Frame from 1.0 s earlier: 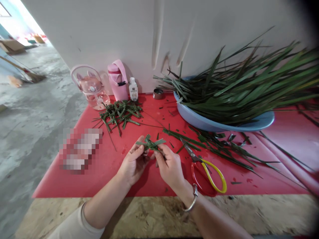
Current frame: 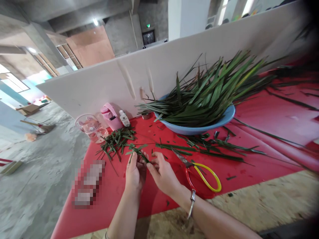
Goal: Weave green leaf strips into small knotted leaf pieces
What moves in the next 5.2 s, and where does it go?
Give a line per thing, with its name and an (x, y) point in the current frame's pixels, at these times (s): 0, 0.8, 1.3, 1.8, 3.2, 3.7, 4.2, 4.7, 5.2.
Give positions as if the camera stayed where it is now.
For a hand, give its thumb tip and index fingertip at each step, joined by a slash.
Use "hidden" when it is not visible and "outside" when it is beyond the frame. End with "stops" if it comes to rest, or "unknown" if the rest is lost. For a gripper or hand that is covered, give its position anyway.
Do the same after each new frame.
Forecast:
knotted green leaf piece with long tail: (139, 153) (148, 157) (149, 158) (148, 161) (149, 163) (144, 163) (144, 172) (152, 163) (150, 163)
left hand: (136, 152)/(138, 153) (148, 160)/(147, 157) (149, 160)/(148, 157) (149, 163)/(151, 160) (150, 166)/(145, 156) (141, 162)/(143, 160) (143, 162)/(150, 158) (153, 166)/(148, 156) (151, 165)/(147, 155)
right hand: (150, 163)/(149, 156) (153, 157)/(151, 157) (151, 159)/(152, 158) (152, 162)/(151, 162) (151, 161)/(152, 159) (164, 151)/(157, 151) (148, 176)/(146, 168) (155, 164)/(152, 159) (153, 166)/(148, 163)

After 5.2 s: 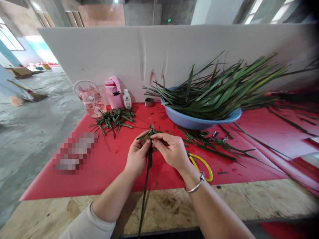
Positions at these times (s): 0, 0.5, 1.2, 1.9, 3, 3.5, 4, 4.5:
knotted green leaf piece with long tail: (151, 138) (151, 137) (154, 138) (155, 139) (144, 136) stops
scissors with yellow and red handles: (191, 158) (191, 158) (191, 158) (191, 158) (191, 158) (188, 160) (178, 163) (170, 172)
left hand: (151, 141)/(149, 132) (152, 142)/(149, 131) (154, 142)/(151, 133) (155, 144)/(153, 134) (147, 139)/(143, 138) (147, 141)/(147, 137) (151, 144)/(148, 138) (150, 141)/(144, 130)
right hand: (154, 140)/(150, 137) (155, 134)/(156, 137) (157, 133)/(160, 136) (158, 135)/(167, 131) (165, 142)/(167, 133) (191, 170)/(190, 153) (180, 171)/(175, 148) (164, 172)/(166, 160)

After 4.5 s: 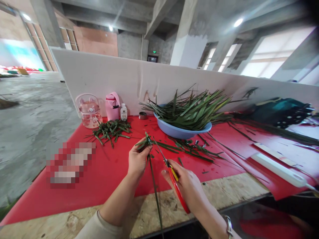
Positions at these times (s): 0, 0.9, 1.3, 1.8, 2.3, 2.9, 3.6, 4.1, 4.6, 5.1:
knotted green leaf piece with long tail: (148, 143) (151, 144) (149, 143) (150, 146) (152, 146) (152, 145) (155, 147) (154, 149) (152, 150) (151, 153)
scissors with yellow and red handles: (170, 170) (171, 167) (172, 162) (163, 158) (163, 156) (179, 153) (183, 155) stops
left hand: (152, 146)/(146, 138) (155, 148)/(151, 141) (152, 147)/(147, 143) (152, 147)/(150, 144) (156, 149)/(152, 144) (157, 149)/(154, 147) (158, 151)/(155, 147) (156, 152)/(155, 150) (154, 153)/(153, 150) (150, 152)/(150, 149)
right hand: (165, 172)/(165, 163) (168, 169)/(165, 158) (175, 171)/(172, 156) (168, 168)/(164, 154) (167, 165)/(162, 150) (178, 155)/(176, 150) (159, 147)/(158, 148) (159, 152)/(156, 154) (158, 152)/(158, 154) (158, 154)/(155, 155)

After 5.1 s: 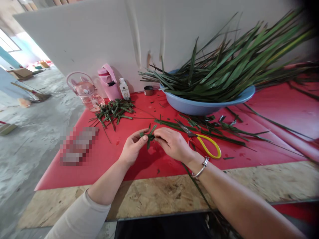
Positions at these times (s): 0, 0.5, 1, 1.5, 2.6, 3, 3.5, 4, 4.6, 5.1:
left hand: (147, 137)/(149, 131) (148, 138)/(149, 137) (148, 139)/(147, 137) (148, 136)/(146, 139) (153, 140)/(151, 136) (144, 132)/(141, 134) (146, 134)/(143, 136) (144, 133)/(142, 133) (148, 136)/(145, 140) (151, 139)/(149, 141)
right hand: (157, 138)/(153, 139) (157, 139)/(152, 140) (152, 138)/(152, 134) (155, 134)/(154, 135) (153, 139)/(152, 137) (152, 137)/(154, 133) (152, 136)/(151, 140) (162, 131)/(156, 134) (153, 143)/(149, 141) (151, 144)/(158, 139)

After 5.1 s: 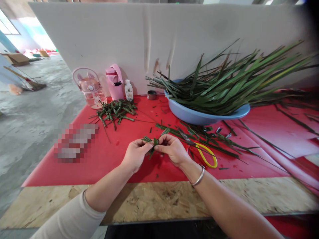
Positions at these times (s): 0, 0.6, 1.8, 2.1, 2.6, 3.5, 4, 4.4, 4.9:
knotted green leaf piece with long tail: (155, 143) (151, 137) (148, 134) (159, 125) (132, 169) (149, 131) (144, 131) (143, 128) (143, 128)
left hand: (155, 143)/(152, 145) (150, 137)/(149, 137) (141, 132)/(140, 131) (143, 133)/(147, 131) (137, 174)/(142, 164) (147, 128)/(149, 125) (146, 127)/(145, 128) (146, 126)/(145, 127) (147, 130)/(145, 129)
right hand: (154, 148)/(160, 143) (162, 135)/(160, 143) (165, 136)/(163, 133) (169, 140)/(172, 138) (147, 236)/(157, 198) (162, 145)/(163, 156) (153, 149)/(153, 156) (148, 140)/(150, 140) (149, 136)/(150, 141)

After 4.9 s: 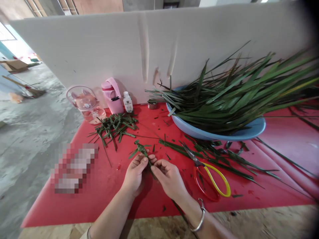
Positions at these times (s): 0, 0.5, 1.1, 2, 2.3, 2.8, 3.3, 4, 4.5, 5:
knotted green leaf piece with long tail: (145, 153) (150, 154) (146, 158) (154, 163) (155, 160) (154, 164) (154, 160) (152, 161) (152, 162) (155, 160)
left hand: (150, 158)/(148, 154) (150, 161)/(151, 155) (142, 156)/(142, 155) (150, 160)/(147, 163) (150, 159)/(149, 165) (152, 160)/(150, 166) (151, 162)/(146, 163) (153, 166)/(150, 157) (152, 163)/(150, 158) (155, 165)/(154, 159)
right hand: (152, 165)/(154, 169) (155, 167)/(154, 170) (149, 171)/(151, 166) (158, 164)/(158, 171) (158, 161)/(157, 164) (156, 166)/(154, 164) (157, 165)/(160, 159) (154, 168)/(155, 161) (153, 170)/(155, 163) (157, 165)/(158, 163)

